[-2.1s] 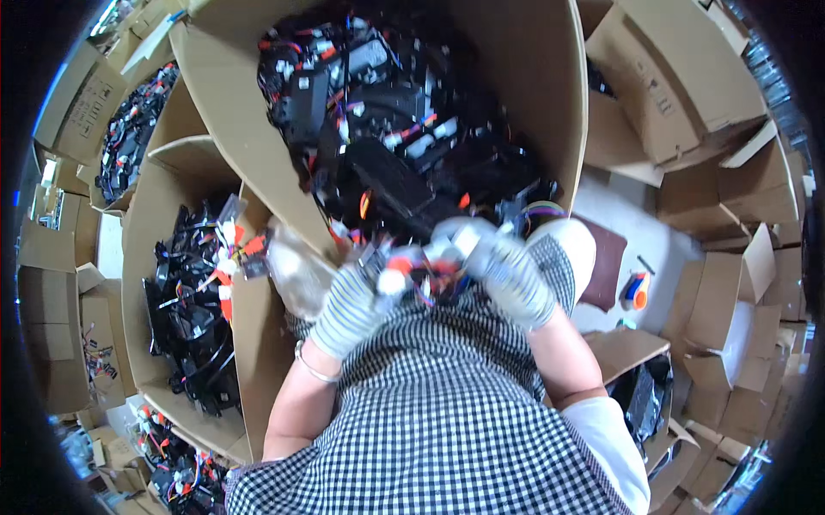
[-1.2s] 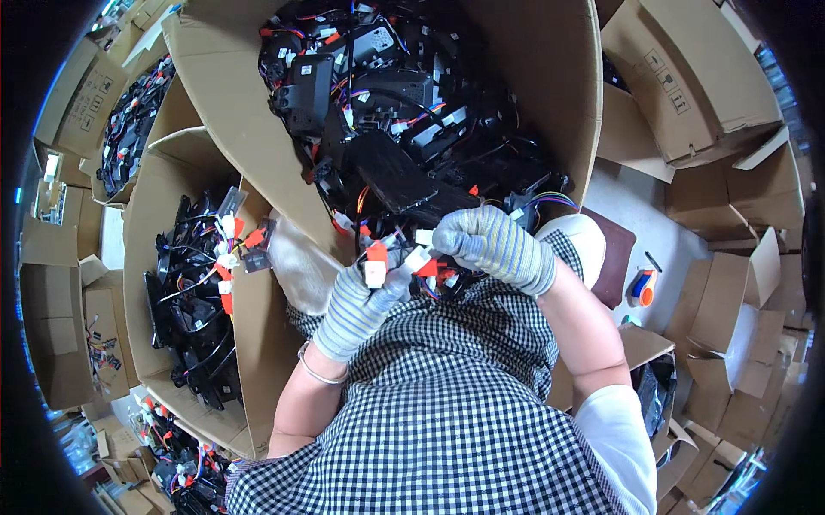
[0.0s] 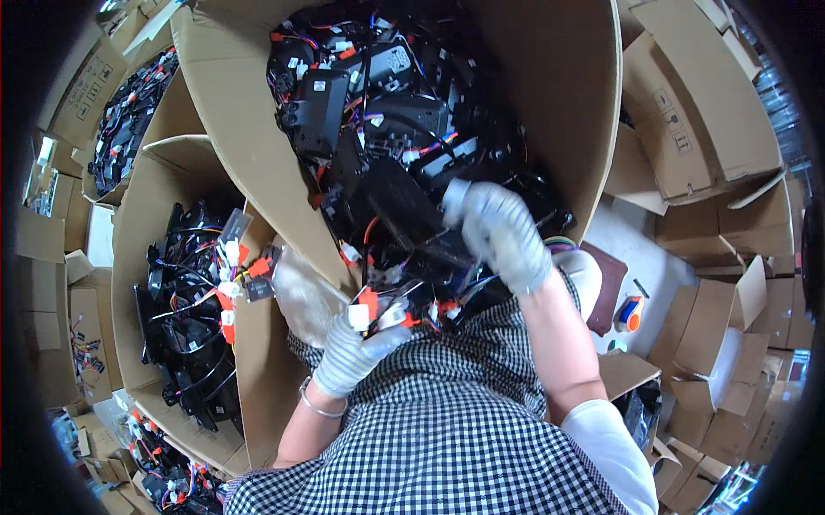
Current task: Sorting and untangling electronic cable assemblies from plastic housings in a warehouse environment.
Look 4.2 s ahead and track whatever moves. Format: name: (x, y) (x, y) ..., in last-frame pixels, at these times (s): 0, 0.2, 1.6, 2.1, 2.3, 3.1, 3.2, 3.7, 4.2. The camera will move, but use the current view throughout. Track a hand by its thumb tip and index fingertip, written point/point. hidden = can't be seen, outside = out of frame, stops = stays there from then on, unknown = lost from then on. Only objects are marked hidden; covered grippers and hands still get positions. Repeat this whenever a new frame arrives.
bunch of black display units with red and white cable connectors: (380, 304) (377, 299) (374, 264) (409, 330) (407, 352) (386, 304) (379, 268) (290, 256) (337, 332)
multicolored test cable with white plug: (455, 193) (422, 113) (475, 254) (450, 333) (439, 349) (446, 345) (447, 394) (520, 275) (413, 168)
left hand: (408, 334)/(397, 311) (390, 322)/(401, 315) (407, 276)/(403, 254) (429, 344)/(423, 305) (422, 365)/(424, 330) (399, 310)/(397, 303) (389, 276)/(385, 273) (209, 246)/(224, 251) (244, 329)/(278, 343)
right hand: (484, 214)/(463, 224) (408, 117)/(418, 119) (495, 263)/(471, 277) (464, 340)/(464, 352) (452, 344)/(450, 356) (456, 368)/(451, 370) (461, 398)/(459, 394) (528, 301)/(528, 307) (411, 169)/(408, 171)

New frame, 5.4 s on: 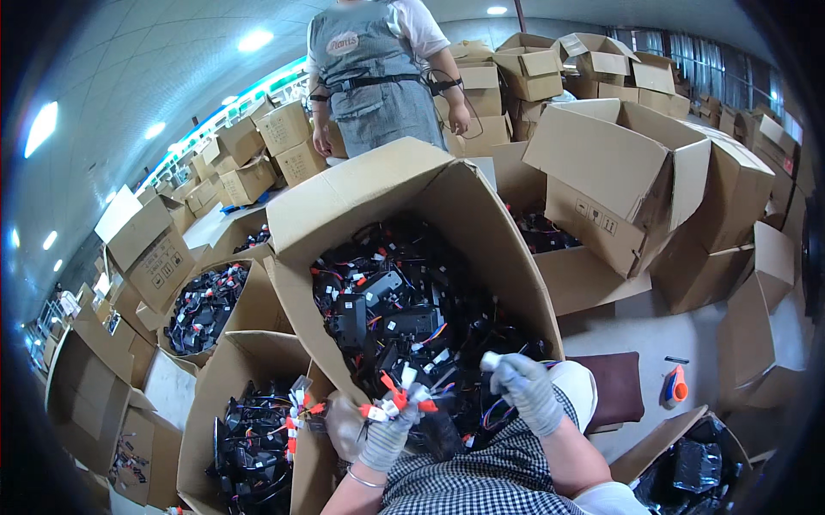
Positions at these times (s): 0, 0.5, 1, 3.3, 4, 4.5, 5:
bunch of black display units with red and white cable connectors: (401, 399) (402, 399) (423, 418) (412, 412) (386, 404) (404, 428) (415, 457)
multicolored test cable with white plug: (490, 362) (448, 394) (460, 425) (457, 419) (439, 395) (440, 415) (458, 445)
left hand: (418, 407)/(418, 397) (411, 418)/(424, 397) (424, 436)/(428, 429) (424, 415)/(440, 412) (407, 410)/(408, 407) (402, 440)/(420, 426) (407, 471)/(411, 461)
right hand: (494, 372)/(486, 383) (451, 400)/(446, 403) (468, 429)/(462, 424) (471, 425)/(466, 423) (450, 394)/(444, 411) (441, 414)/(444, 430) (456, 450)/(465, 462)

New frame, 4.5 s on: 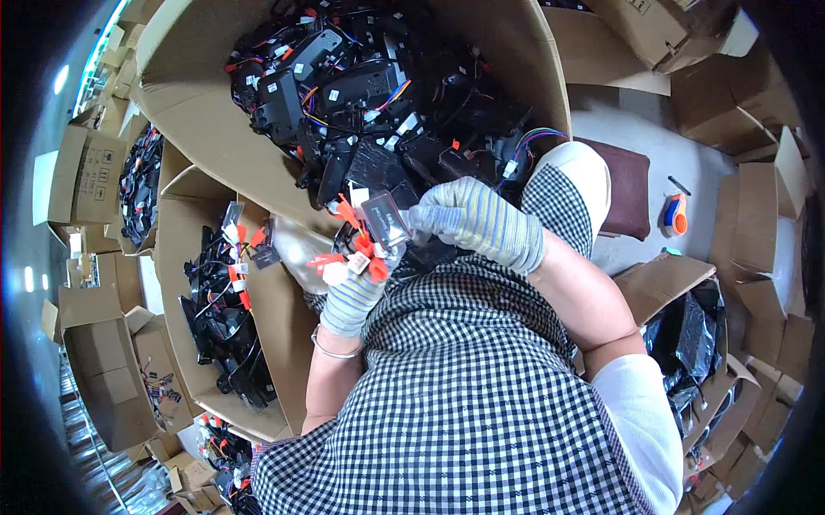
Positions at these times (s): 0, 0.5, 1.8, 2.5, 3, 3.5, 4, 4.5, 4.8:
bunch of black display units with red and white cable connectors: (367, 234) (389, 270) (381, 275) (328, 200) (336, 215) (370, 251) (382, 266) (265, 154) (150, 237)
multicolored test cable with white plug: (410, 219) (441, 260) (465, 105) (403, 235) (435, 180) (419, 251) (428, 274) (516, 312) (532, 260)
left hand: (368, 251)/(388, 228) (381, 293)/(386, 276) (384, 292)/(389, 278) (351, 205)/(346, 177) (352, 215)/(356, 204) (336, 263)/(385, 235) (390, 293)/(389, 265) (299, 121)/(283, 117) unknown
right hand: (410, 219)/(418, 241) (438, 270)/(453, 285) (467, 109)/(459, 122) (416, 238)/(426, 236) (451, 185)/(439, 208) (432, 254)/(433, 284) (430, 277)/(438, 293) (528, 321)/(526, 315) (552, 273)/(554, 282)

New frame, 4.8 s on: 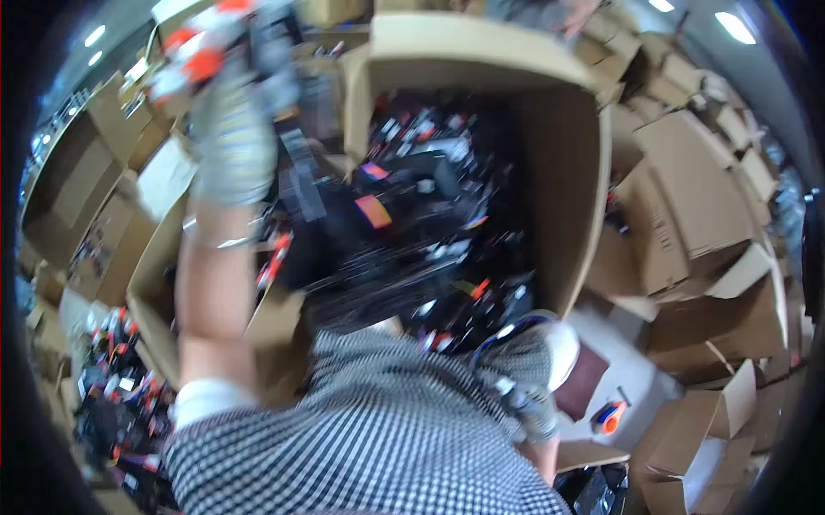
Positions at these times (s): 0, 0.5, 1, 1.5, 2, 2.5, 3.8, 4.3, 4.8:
bunch of black display units with red and white cable connectors: (309, 180) (190, 208) (231, 245) (231, 253) stops
multicolored test cable with white plug: (504, 385) (485, 305) (469, 228) (500, 246) (457, 315) (438, 336) (428, 375) (413, 394) (526, 259)
pair of black display units with cables and tags: hidden (450, 206) (445, 209) (459, 230) (446, 314) (423, 329) (408, 328) (422, 303) (416, 300)
left hand: (246, 52)/(272, 48) (169, 177)/(167, 152) (275, 256)/(275, 251) (292, 279)/(292, 261) (427, 342)/(438, 318) (434, 348)/(439, 331) (417, 370)/(422, 369) (407, 377)/(431, 366) (390, 320)/(400, 318)
right hand: (516, 396)/(510, 407) (501, 313)/(486, 317) (469, 226)/(464, 229) (502, 249)/(499, 243) (463, 327)/(451, 330) (449, 327)/(435, 326) (442, 334)/(438, 322) (465, 300)/(459, 299) (539, 288)/(510, 298)

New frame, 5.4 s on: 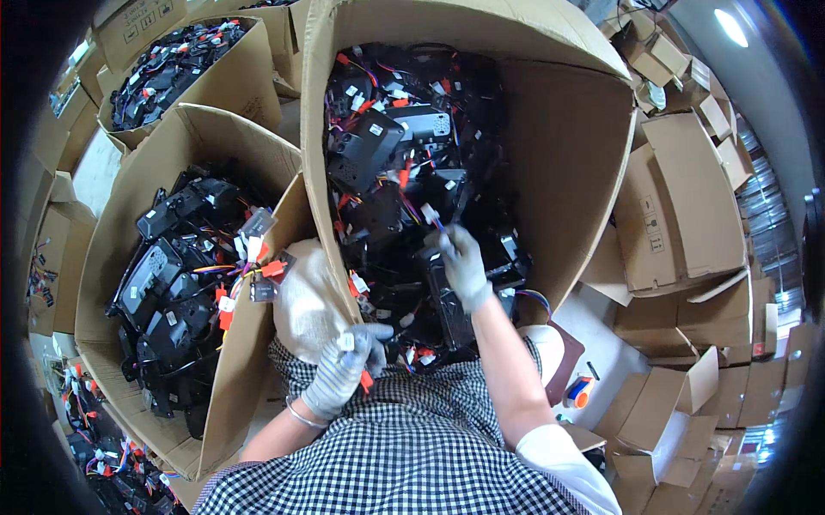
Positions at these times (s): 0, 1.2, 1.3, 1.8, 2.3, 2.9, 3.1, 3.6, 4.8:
multicolored test cable with white plug: (432, 216) (442, 338) (436, 346) (423, 357) (430, 363) (489, 368) (490, 366) (509, 300) (470, 329)
pair of black display units with cables and tags: (400, 328) (403, 323) (402, 317) (410, 345) (429, 333) (582, 310) (623, 348) (175, 316) hidden
left hand: (365, 335)/(388, 335) (403, 329)/(404, 323) (396, 337)/(399, 335) (402, 367)/(411, 343) (417, 332)/(434, 316) (609, 273)/(587, 263) (671, 316)/(637, 262) unknown
right hand: (438, 237)/(433, 242) (459, 341)/(436, 363) (456, 349)/(438, 371) (432, 357)/(419, 375) (436, 380)/(420, 384) (489, 380)/(474, 366) (503, 374)/(492, 365) (510, 307)/(497, 307) (473, 331)/(462, 337)

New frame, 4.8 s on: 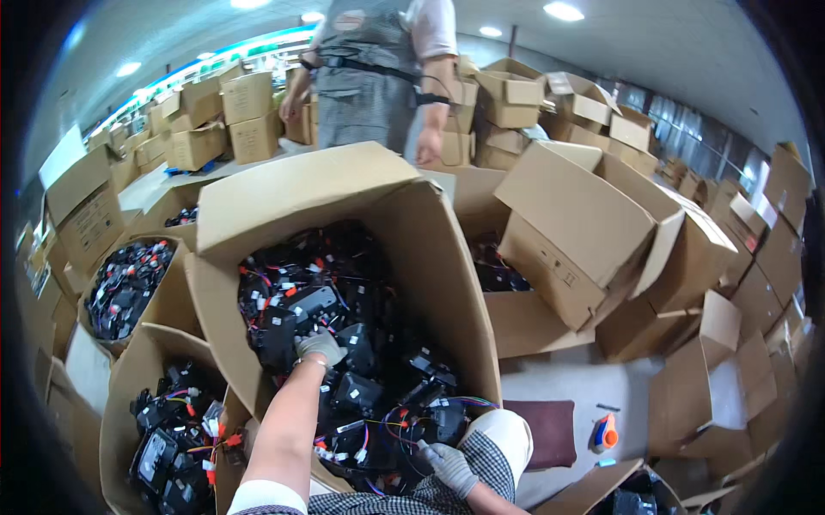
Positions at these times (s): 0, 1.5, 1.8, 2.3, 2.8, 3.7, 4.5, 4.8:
multicolored test cable with white plug: (423, 445) (421, 449) (399, 461) (383, 468) (387, 471) (393, 486) (391, 476) (393, 488)
black display unit with cable and connectors: (329, 350) (414, 415) (421, 414) (425, 417) (425, 418) (426, 430) (379, 460) (379, 458)
left hand: (342, 349)/(315, 327) (356, 501)/(354, 462) (367, 462)/(367, 448) (367, 473)/(373, 456) (375, 472)/(377, 463) (388, 423)/(387, 421) (377, 484)/(376, 477) (386, 492)/(381, 481)
right hand: (423, 446)/(422, 454) (428, 455)/(415, 462) (408, 465)/(397, 474) (392, 465)/(386, 483) (392, 467)/(386, 483) (397, 488)/(394, 494) (400, 481)/(406, 486) (405, 487)/(404, 502)

